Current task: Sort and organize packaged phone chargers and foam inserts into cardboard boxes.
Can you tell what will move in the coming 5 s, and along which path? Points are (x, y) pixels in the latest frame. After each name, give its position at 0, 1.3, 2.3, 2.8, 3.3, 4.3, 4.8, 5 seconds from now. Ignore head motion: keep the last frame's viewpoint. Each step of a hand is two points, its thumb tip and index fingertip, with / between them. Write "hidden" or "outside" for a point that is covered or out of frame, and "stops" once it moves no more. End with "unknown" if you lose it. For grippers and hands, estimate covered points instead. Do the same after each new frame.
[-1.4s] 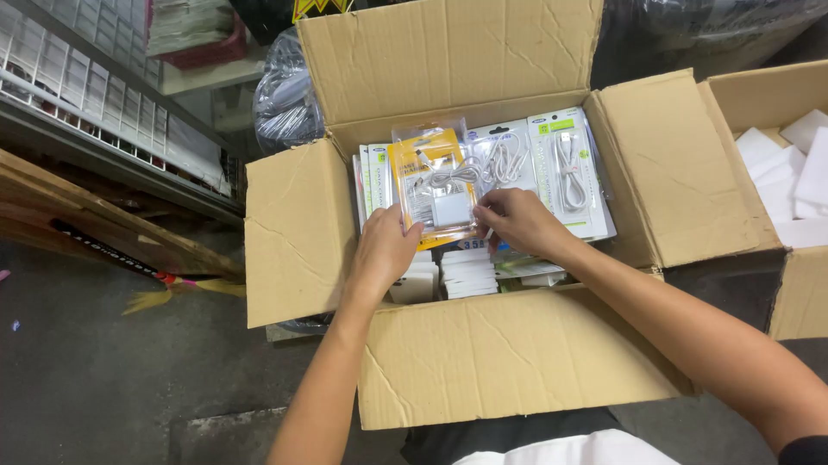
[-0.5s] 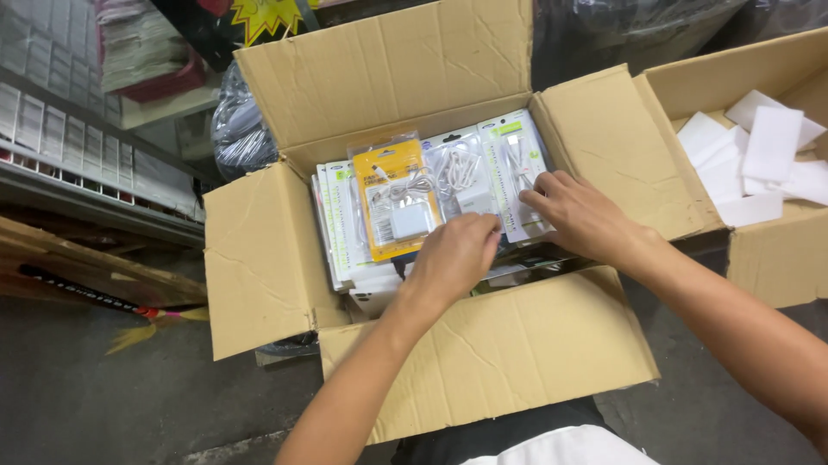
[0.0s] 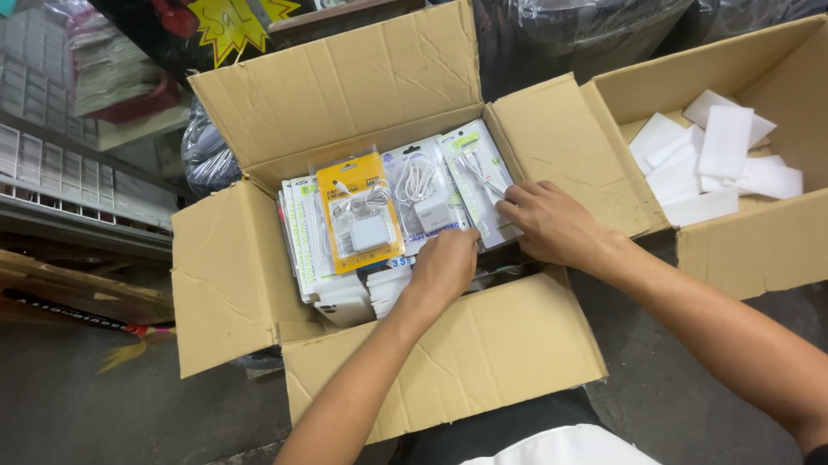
yellow charger blister pack: (358, 211) (358, 211) (358, 211) (358, 211) (358, 211) (358, 214) (353, 214) (334, 218)
left hand: (475, 246)/(476, 245) (455, 241)/(448, 235) (299, 259)/(293, 248) (295, 242)/(287, 239) (321, 239)/(305, 246) (282, 241)/(269, 234) (300, 252)/(303, 238) (307, 261)/(314, 253)
right hand: (528, 237)/(501, 210) (486, 248)/(473, 220) (332, 278)/(314, 256) (336, 274)/(328, 252) (337, 275)/(322, 247) (334, 280)/(346, 256) (336, 280)/(337, 253) (340, 278)/(330, 267)

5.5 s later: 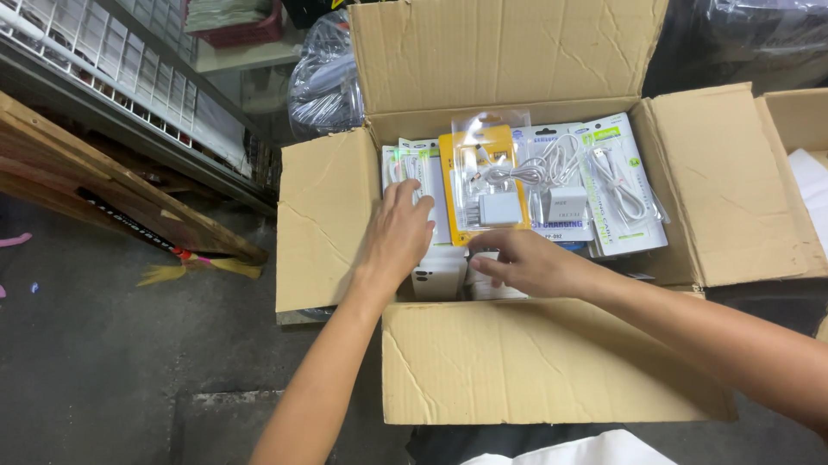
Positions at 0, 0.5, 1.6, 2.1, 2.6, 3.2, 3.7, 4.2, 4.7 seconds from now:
yellow charger blister pack: (481, 183) (481, 183) (481, 183) (481, 183) (481, 183) (481, 183) (495, 178) (503, 187) (492, 180)
small stack of foam-sleeved phone cases: (440, 273) (445, 289) stops
left hand: (431, 226)/(430, 205) (440, 264)/(441, 253) (422, 234)/(414, 219) (423, 236)/(416, 223) (410, 207)/(406, 200) (409, 208)/(406, 207) (463, 209)/(455, 203) (422, 225)/(419, 208) (422, 223)/(409, 222)
right hand: (473, 263)/(469, 251) (487, 272)/(486, 253) (454, 259)/(452, 260) (439, 260)/(443, 260) (441, 266)/(443, 238) (452, 267)/(459, 261) (540, 240)/(537, 228) (501, 249)/(485, 229) (462, 239)/(452, 214)

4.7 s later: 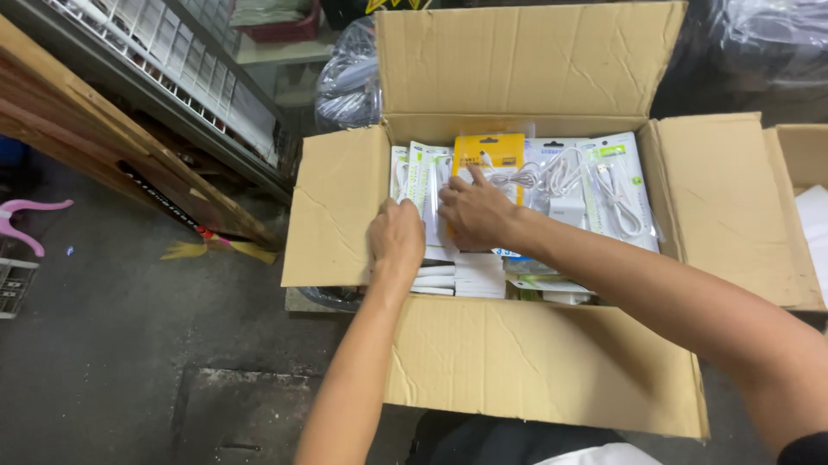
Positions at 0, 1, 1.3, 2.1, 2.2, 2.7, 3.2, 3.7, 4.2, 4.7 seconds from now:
white and green cable pack: (426, 198) (429, 200) (435, 200) (432, 196) (428, 195) (409, 192) (445, 167) (495, 148) (494, 149) (492, 155)
left hand: (421, 220)/(409, 218) (426, 239)/(408, 244) (426, 229)/(408, 235) (427, 212)/(413, 220) (421, 210)/(406, 217) (384, 207)/(380, 219) (422, 201)/(413, 202) (430, 209)/(421, 198) (429, 231)/(436, 212) (436, 210)/(437, 201)
right hand: (457, 239)/(450, 214) (459, 244)/(447, 218) (456, 243)/(446, 214) (454, 250)/(446, 205) (449, 250)/(443, 198) (449, 209)/(456, 189) (449, 178)/(453, 169) (499, 161)/(505, 144) (497, 166)/(503, 146) (495, 171)/(501, 152)

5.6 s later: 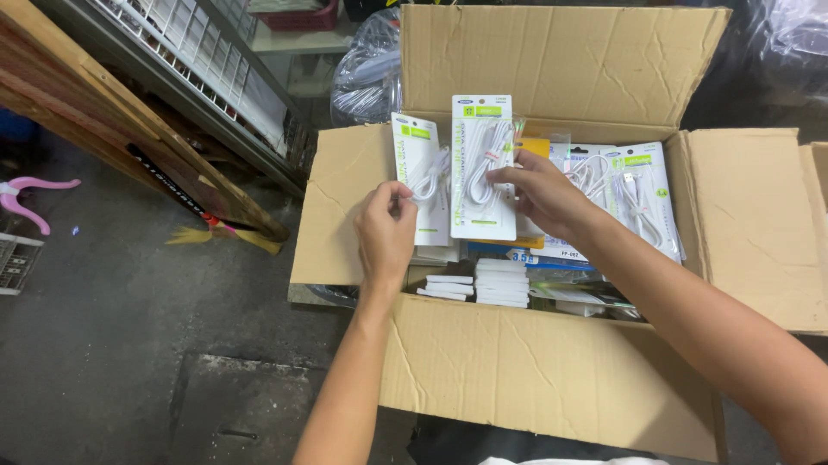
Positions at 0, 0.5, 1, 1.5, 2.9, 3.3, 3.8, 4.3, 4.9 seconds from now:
white and green cable pack: (484, 167) (470, 166) (467, 177) (458, 183) (481, 170) (477, 173) (436, 191) (430, 201) (436, 207)
white and green cable pack: (422, 178) (438, 175) (447, 187) (433, 195) (460, 181) (454, 185) (426, 196) (422, 205) (426, 209)
left hand: (406, 201)/(406, 193) (424, 206)/(408, 186) (430, 202)/(441, 189) (439, 211)/(432, 185) (440, 233)/(441, 209) (437, 231)/(441, 199) (450, 228)/(418, 185) (444, 232)/(402, 197) (442, 236)/(412, 200)
right hand: (491, 175)/(487, 162) (473, 170)/(473, 163) (476, 188)/(471, 170) (466, 193)/(467, 176) (488, 172)/(484, 168) (483, 177)/(478, 170) (440, 191)/(454, 179) (423, 203)/(451, 189) (453, 209)/(453, 180)

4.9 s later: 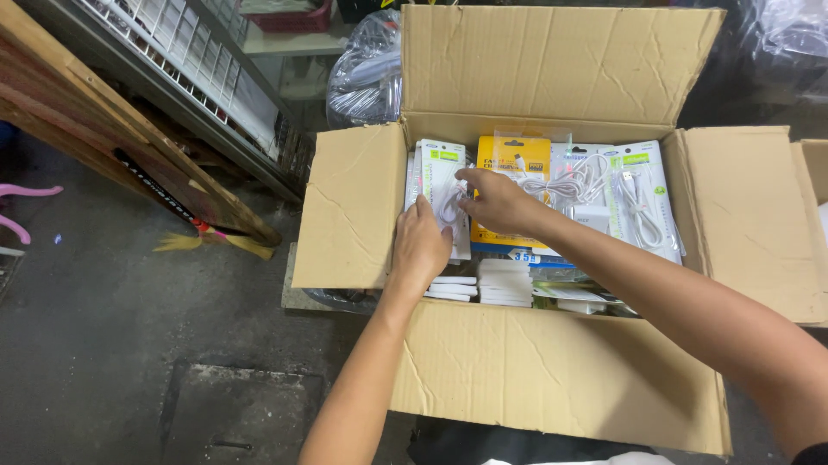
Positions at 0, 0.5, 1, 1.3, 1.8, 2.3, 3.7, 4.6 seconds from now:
white and green cable pack: (445, 200) (444, 200) (449, 199) (450, 199) (452, 206) (465, 207) stops
left hand: (449, 230)/(418, 195) (451, 215)/(438, 211) (457, 211)/(442, 195) (455, 210)/(436, 186) (465, 204)/(452, 205) (470, 199)/(457, 183) outside outside
right hand: (460, 203)/(459, 175) (506, 188)/(497, 185) (524, 199)/(514, 197) (529, 206)/(521, 205) (543, 207)/(532, 207) (558, 212)/(550, 210) (813, 311)/(783, 289) outside

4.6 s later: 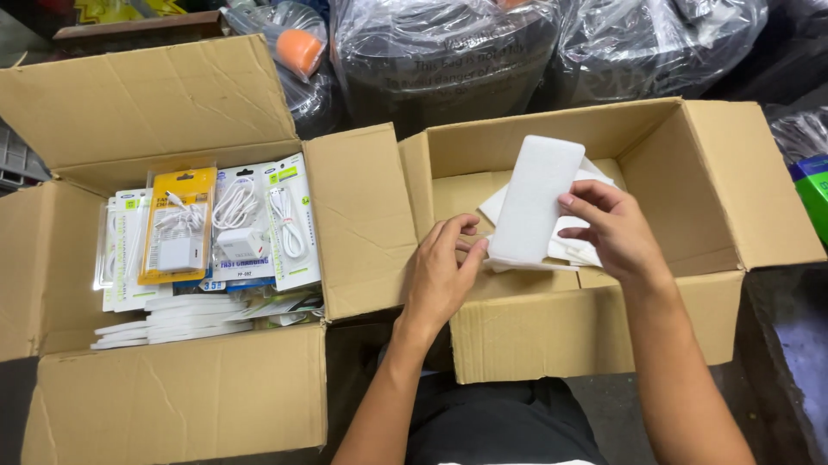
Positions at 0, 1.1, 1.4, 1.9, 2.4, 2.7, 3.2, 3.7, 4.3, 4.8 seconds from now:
white foam sleeve: (534, 200) (478, 210) (480, 209) (478, 207) (476, 202) (483, 199) (448, 209) (228, 272) (37, 304) (51, 316)
white foam sleeve: hidden (537, 260) (537, 235) (528, 213) (497, 206) (491, 202) (454, 212) (230, 278) (40, 310) (53, 321)
left hand: (483, 243)/(474, 220) (474, 244)/(463, 227) (475, 242)/(466, 226) (474, 240)/(451, 195) (478, 243)/(457, 203) (468, 240)/(446, 200) (429, 249)/(410, 213) (193, 261)/(184, 220) outside (8, 321)/(9, 291)
right hand: (569, 199)/(563, 194) (514, 264)/(510, 246) (526, 227)/(525, 215) (551, 205)/(558, 183) (515, 212)/(541, 174) (494, 226)/(487, 209) (450, 234)/(456, 198) (254, 290)/(251, 245) (84, 303)/(89, 273) (85, 320)/(87, 291)

